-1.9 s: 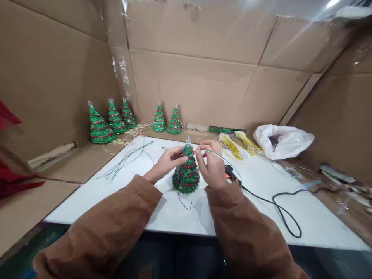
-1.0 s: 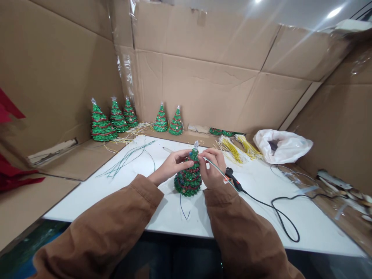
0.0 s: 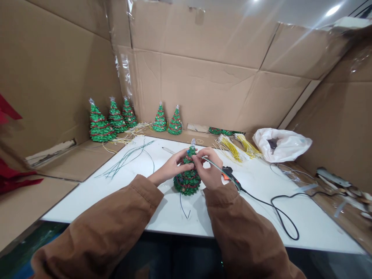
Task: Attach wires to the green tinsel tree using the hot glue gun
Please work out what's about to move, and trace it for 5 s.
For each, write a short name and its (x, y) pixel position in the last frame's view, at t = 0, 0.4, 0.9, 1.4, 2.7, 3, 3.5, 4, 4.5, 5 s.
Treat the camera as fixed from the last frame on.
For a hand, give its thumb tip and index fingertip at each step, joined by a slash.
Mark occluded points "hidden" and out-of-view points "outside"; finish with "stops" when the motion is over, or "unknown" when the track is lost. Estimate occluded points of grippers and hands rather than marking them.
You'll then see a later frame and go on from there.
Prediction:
thin pale green wire: (220, 169) (220, 169) (222, 169) (223, 168) (221, 177) (223, 174) (217, 161) (219, 181) (215, 182) (215, 176)
right hand: (195, 157)/(197, 159) (205, 155)/(199, 152) (204, 155)/(200, 156) (204, 156)/(200, 157) (199, 161)/(196, 160) (200, 159)/(195, 157) (202, 156)/(195, 153) (198, 158)/(193, 157) (194, 161)/(192, 157) (195, 158)/(193, 159)

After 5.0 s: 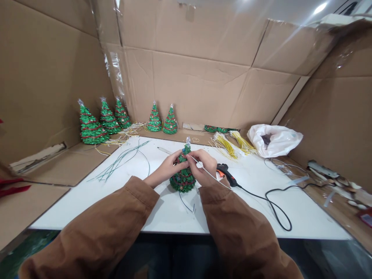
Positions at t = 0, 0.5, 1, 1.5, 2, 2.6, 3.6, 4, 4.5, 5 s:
thin pale green wire: (210, 174) (212, 170) (205, 182) (209, 176) (204, 182) (178, 187) (202, 171) (195, 165) hidden hidden
right hand: (190, 157)/(188, 159) (190, 157)/(190, 155) (191, 157)/(190, 156) (195, 158)/(190, 149) (193, 159)/(188, 152) (192, 165)/(182, 162) (193, 162)/(188, 156) (191, 162)/(191, 154) (191, 159)/(187, 153) (193, 162)/(186, 157)

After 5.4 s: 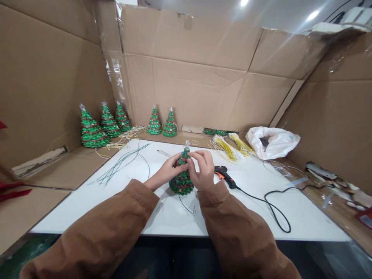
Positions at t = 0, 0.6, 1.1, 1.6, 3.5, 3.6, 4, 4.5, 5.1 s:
black and orange hot glue gun: (224, 174) (224, 174) (224, 174) (224, 174) (215, 169) (214, 162) (211, 157) stops
left hand: (190, 165)/(191, 156) (190, 165)/(192, 157) (190, 165)/(192, 155) (190, 165)/(193, 156) (185, 157)/(185, 156) stops
right hand: (190, 160)/(187, 154) (190, 160)/(186, 155) (192, 158)/(188, 155) (192, 158)/(191, 158) (214, 170)/(217, 173) (212, 165)/(214, 168) (205, 161)/(211, 156) stops

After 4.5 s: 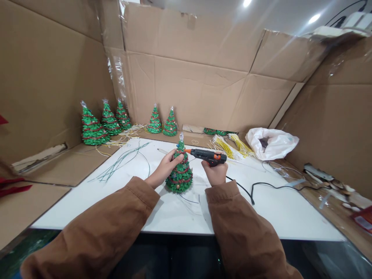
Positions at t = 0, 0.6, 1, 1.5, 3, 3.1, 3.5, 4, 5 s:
black and orange hot glue gun: (210, 157) (209, 157) (210, 158) (210, 158) (218, 151) (217, 152) (211, 161) (211, 164) (210, 163)
right hand: (206, 161)/(212, 157) (206, 161)/(212, 157) (206, 160)/(212, 157) (206, 161)/(212, 158) (210, 155)/(213, 157) (211, 156)/(215, 156) (209, 164)/(212, 165) (209, 165)/(217, 167) (209, 165)/(215, 167)

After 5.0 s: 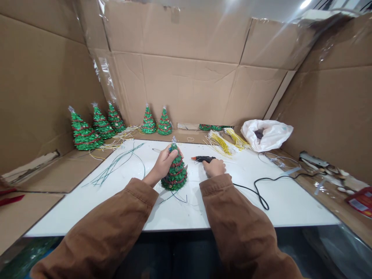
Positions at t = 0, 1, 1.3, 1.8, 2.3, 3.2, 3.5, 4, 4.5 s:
green tinsel tree with star: (174, 168) (174, 168) (174, 168) (152, 166) (159, 170) (167, 173) stops
black and orange hot glue gun: (206, 160) (205, 160) (204, 160) (208, 172) stops
white pointed stick: (157, 150) (157, 150) (157, 150) (172, 157) (172, 157) (172, 156) (174, 157) (165, 161) (166, 168)
left hand: (177, 150)/(180, 155) (172, 148)/(181, 155) (176, 151)/(181, 155) (145, 136)/(157, 147) (159, 142)/(167, 154) (170, 149)/(176, 157) (170, 148)/(176, 157) (170, 148)/(176, 156) (167, 146)/(174, 155)
right hand: (204, 161)/(211, 163) (205, 161)/(213, 163) (207, 159)/(215, 157) (176, 159)/(174, 157) (179, 152)/(172, 149) (188, 153)/(188, 151) (186, 156)/(185, 153) (183, 160)/(182, 159) (182, 165)/(182, 164)

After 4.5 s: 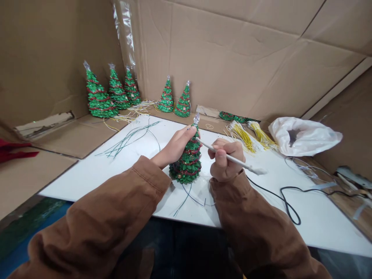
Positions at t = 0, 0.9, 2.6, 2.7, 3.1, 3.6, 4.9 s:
white pointed stick: (230, 157) (234, 153) (235, 155) (236, 154) (236, 154) hidden (254, 146)

